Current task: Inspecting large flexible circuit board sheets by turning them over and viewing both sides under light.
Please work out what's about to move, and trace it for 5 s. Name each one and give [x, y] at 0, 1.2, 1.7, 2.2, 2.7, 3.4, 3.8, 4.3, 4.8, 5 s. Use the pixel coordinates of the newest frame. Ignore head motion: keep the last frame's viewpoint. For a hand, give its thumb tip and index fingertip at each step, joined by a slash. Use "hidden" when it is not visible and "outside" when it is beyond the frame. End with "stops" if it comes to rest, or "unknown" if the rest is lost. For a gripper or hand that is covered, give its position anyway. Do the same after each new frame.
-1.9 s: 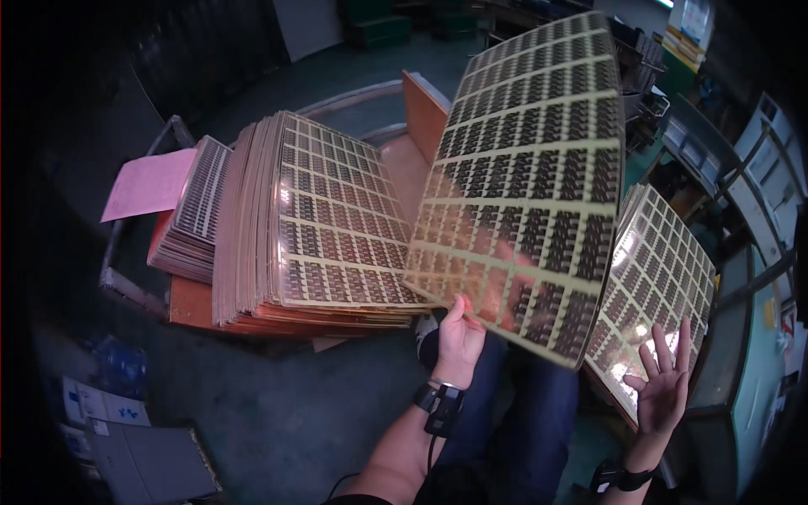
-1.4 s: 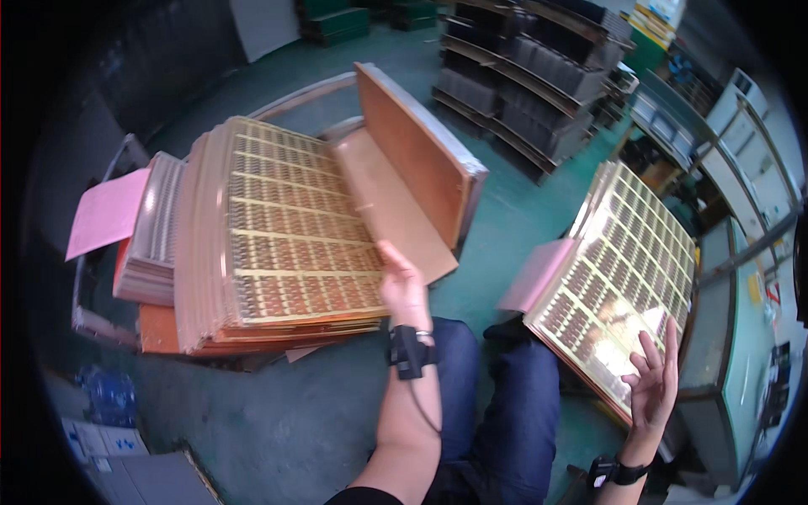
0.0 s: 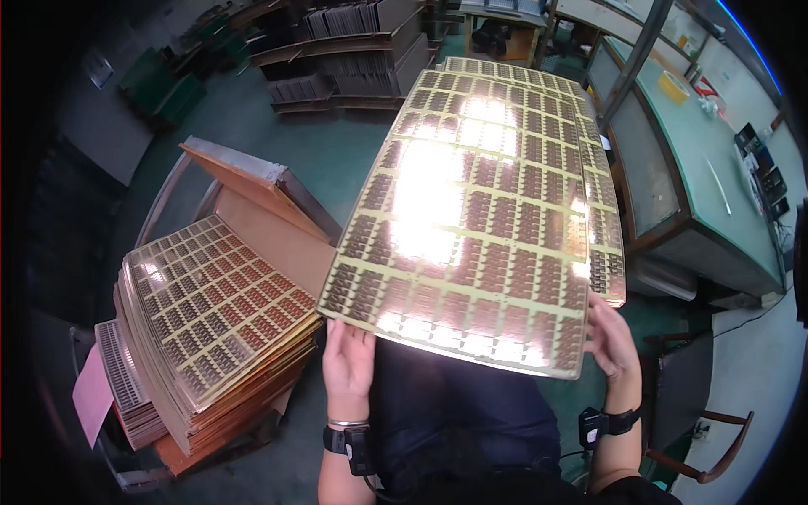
copper and green circuit board sheet: [470, 208] [456, 246] [520, 217] [441, 257] [410, 301] [409, 288] [298, 408] [423, 262] [370, 272] [371, 285]
left hand: [339, 319]/[345, 298] [262, 372]/[264, 363] [264, 372]/[279, 364] [259, 370]/[266, 360] [264, 412]/[262, 378] [260, 400]/[256, 362] [264, 397]/[257, 361] [284, 413]/[273, 371] [266, 394]/[252, 368] [250, 384]/[239, 360]
right hand: [596, 304]/[580, 291] [655, 269]/[650, 233] [654, 282]/[648, 241] [666, 259]/[652, 245] [639, 240]/[619, 227] [633, 248]/[619, 238] unknown

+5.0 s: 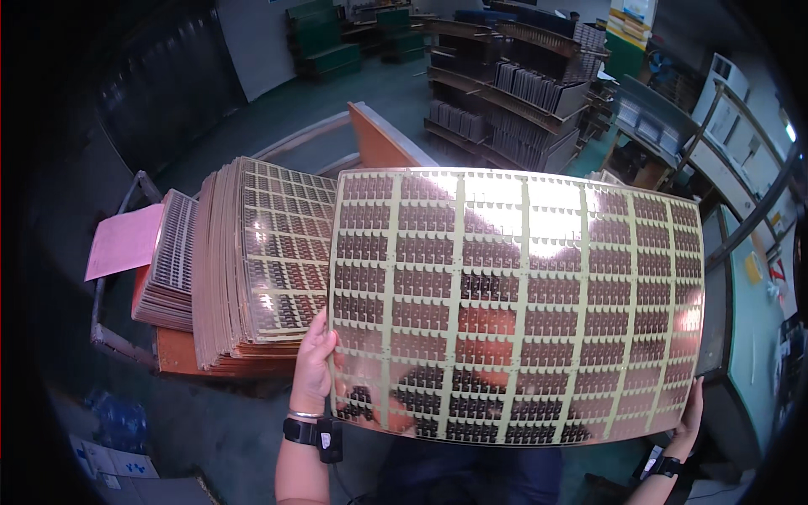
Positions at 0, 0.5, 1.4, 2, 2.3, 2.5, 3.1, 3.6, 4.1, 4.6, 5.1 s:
copper and green circuit board sheet: [520, 303] [539, 276] [488, 286] [501, 297] [468, 302] [453, 303] [472, 285] [544, 324] [571, 331] [560, 293] [545, 363]
left hand: [335, 334]/[332, 307] [342, 258]/[339, 232] [369, 364]/[380, 362] [347, 356]/[356, 350] [311, 388]/[324, 375] [363, 436]/[372, 398] [339, 397]/[340, 366] [319, 358]/[321, 349] [313, 349]/[322, 345] [301, 325]/[304, 308] [361, 324]/[374, 302]
right hand: [697, 376]/[684, 368] [653, 395]/[646, 381] [646, 364]/[634, 344] [615, 370]/[614, 350] [592, 375]/[573, 356] [538, 397]/[524, 379] [636, 343]/[623, 321] [692, 379]/[689, 365] [694, 388]/[689, 368] [689, 362]/[691, 353] [673, 349]/[664, 341]

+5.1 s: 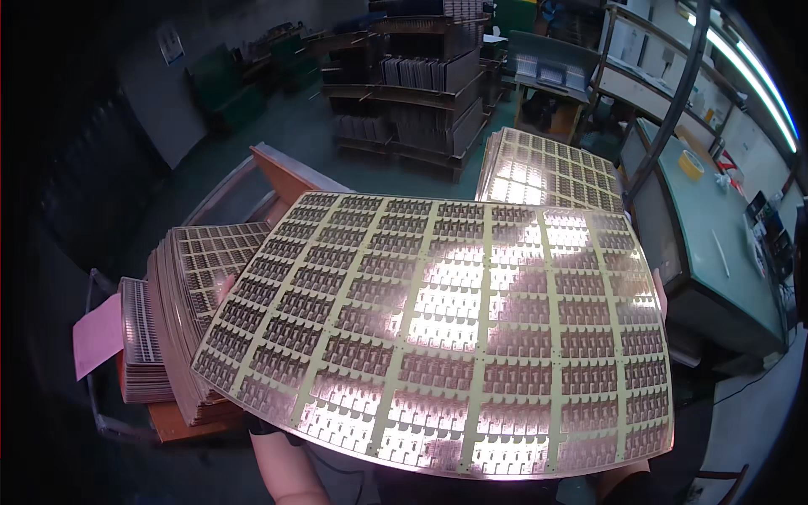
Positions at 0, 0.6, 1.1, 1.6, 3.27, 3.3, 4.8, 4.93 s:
copper and green circuit board sheet: [448, 322] [413, 266] [401, 270] [395, 282] [450, 260] [458, 259] [538, 268] [537, 263]
left hand: [231, 330]/[242, 303] [346, 352]/[364, 329] [341, 364]/[354, 348] [313, 369]/[327, 354] [283, 342]/[302, 350] [284, 336]/[303, 343] [303, 353]/[315, 362] [301, 352]/[314, 360]
right hand: [629, 260]/[614, 254] [552, 291]/[536, 282] [581, 287]/[569, 280] [578, 299]/[565, 292] [584, 284]/[568, 283] [588, 282]/[572, 280] [670, 294]/[673, 268] [670, 296]/[672, 269]

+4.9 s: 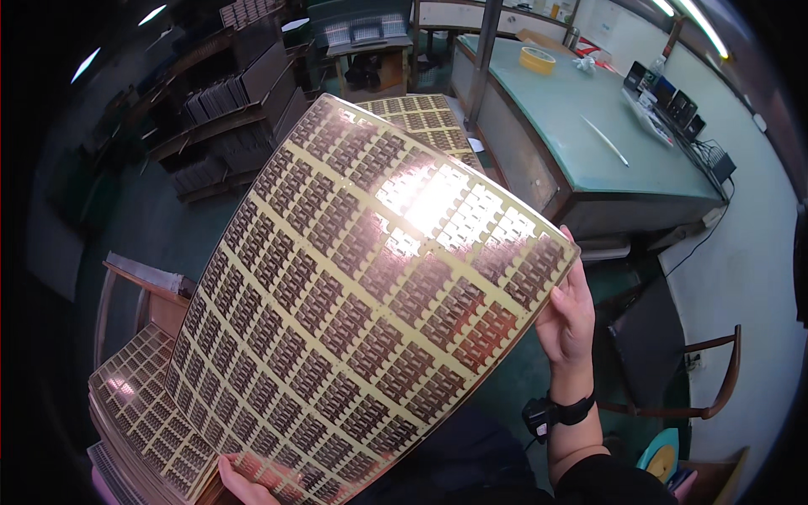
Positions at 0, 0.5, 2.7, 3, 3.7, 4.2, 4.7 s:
copper and green circuit board sheet: [353, 303] [349, 301] [275, 292] [271, 295] [219, 262] [192, 375] [188, 396]
left hand: [219, 457]/[232, 458] [212, 451]/[220, 442] [205, 421]/[204, 411] [207, 422]/[209, 415] [308, 418]/[305, 406] [308, 445]/[309, 436] [314, 390]/[324, 385]
right hand: [557, 289]/[558, 234] [548, 265]/[537, 256] [404, 351]/[381, 313] [404, 346]/[382, 324] [310, 306]/[306, 303] [293, 419]/[256, 409] [482, 261]/[465, 254]

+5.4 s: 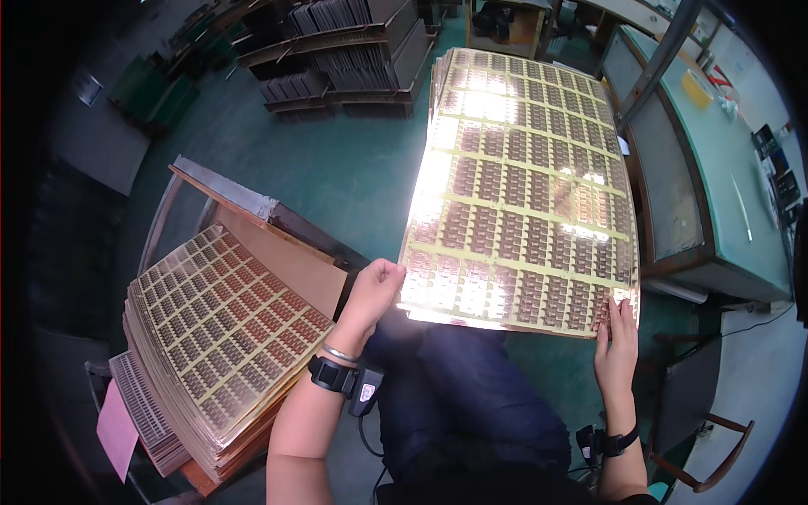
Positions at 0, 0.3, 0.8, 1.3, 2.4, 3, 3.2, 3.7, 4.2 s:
copper and green circuit board sheet: [528, 189] [528, 193] [525, 202] [465, 203] [377, 208] [383, 201] [394, 204] [395, 221] [438, 218]
left hand: [401, 269]/[405, 277] [399, 268]/[386, 278] [358, 277]/[373, 290] [423, 327]/[412, 293] [336, 364]/[339, 328] [337, 347]/[341, 317] [310, 349]/[310, 321] [285, 355]/[279, 331] [274, 353]/[275, 337]
right hand: [611, 327]/[618, 298] [616, 330]/[624, 302] [649, 312]/[644, 294] [537, 333]/[527, 308] [544, 266]/[534, 251] [573, 263]/[558, 251] [659, 255]/[643, 234] [654, 246]/[628, 236] [650, 265]/[631, 246]

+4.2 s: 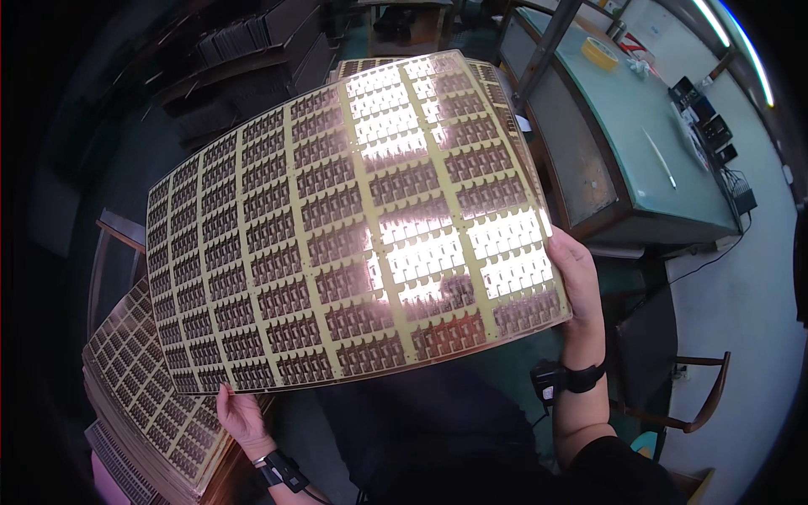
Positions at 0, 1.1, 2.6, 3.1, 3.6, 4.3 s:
copper and green circuit board sheet: [341, 230] [310, 267] [261, 302] [294, 241] [311, 210] [371, 251]
left hand: [220, 388]/[217, 371] [213, 378]/[217, 353] [208, 428]/[219, 425] [173, 385]/[176, 367] [217, 388]/[228, 385] [204, 412]/[215, 414]
right hand: [550, 240]/[529, 225] [475, 275]/[453, 268] [455, 316]/[439, 306] [482, 228]/[456, 221] [462, 300]/[441, 272] [588, 243]/[583, 200]

